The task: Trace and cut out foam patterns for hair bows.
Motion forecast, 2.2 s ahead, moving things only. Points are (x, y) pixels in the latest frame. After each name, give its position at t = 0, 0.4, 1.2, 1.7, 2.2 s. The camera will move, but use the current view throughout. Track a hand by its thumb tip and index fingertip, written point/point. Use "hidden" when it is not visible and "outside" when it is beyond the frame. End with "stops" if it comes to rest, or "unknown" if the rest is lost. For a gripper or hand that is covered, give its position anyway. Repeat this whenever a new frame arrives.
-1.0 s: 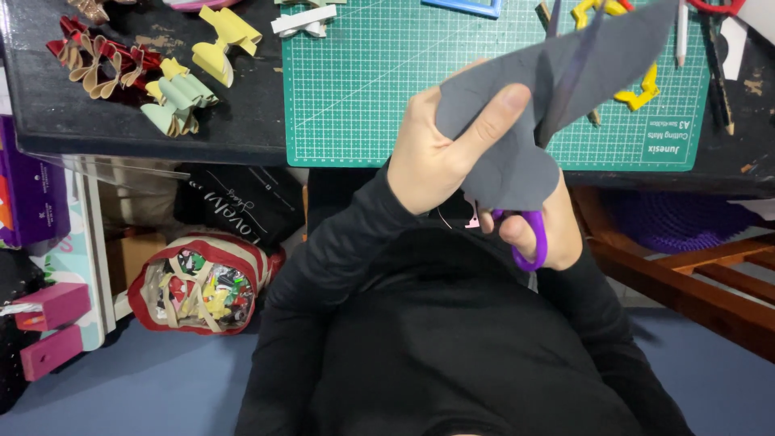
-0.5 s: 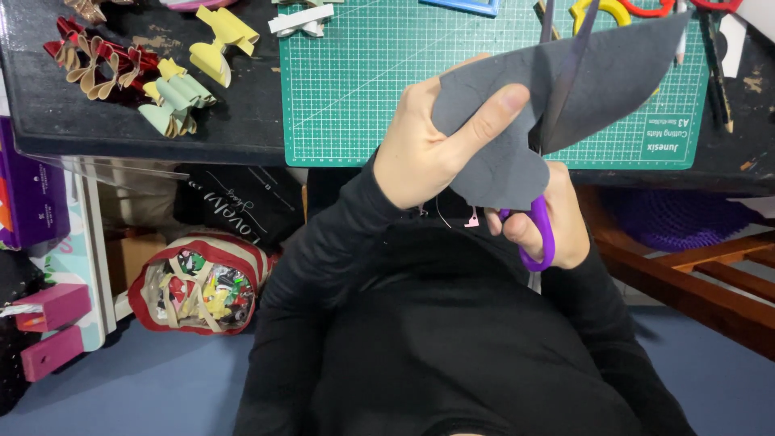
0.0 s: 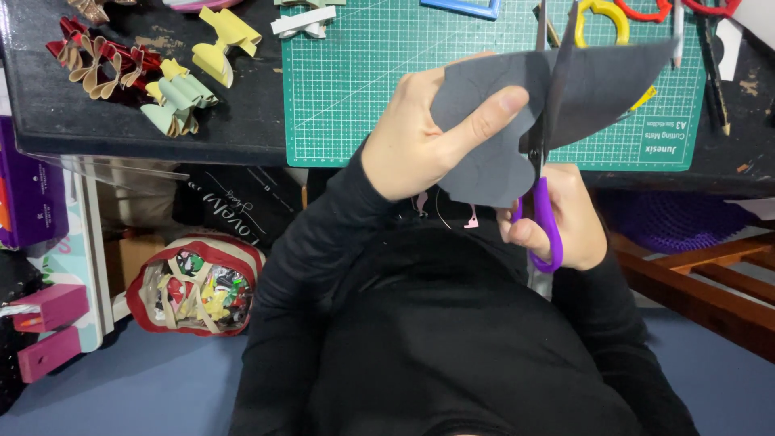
dark gray foam sheet: (528, 111) (522, 119) (526, 103) (503, 114) (505, 122)
purple-handled scissors: (539, 153) (538, 152) (549, 155) (525, 165) (530, 158)
left hand: (517, 108)/(520, 93) (519, 114)/(520, 103) (523, 114)/(510, 105) (505, 121)/(502, 127) (507, 126)/(494, 140)
right hand: (517, 232)/(504, 210) (527, 233)/(510, 201) (516, 233)/(530, 213) (488, 230)/(508, 212) (511, 233)/(489, 176)

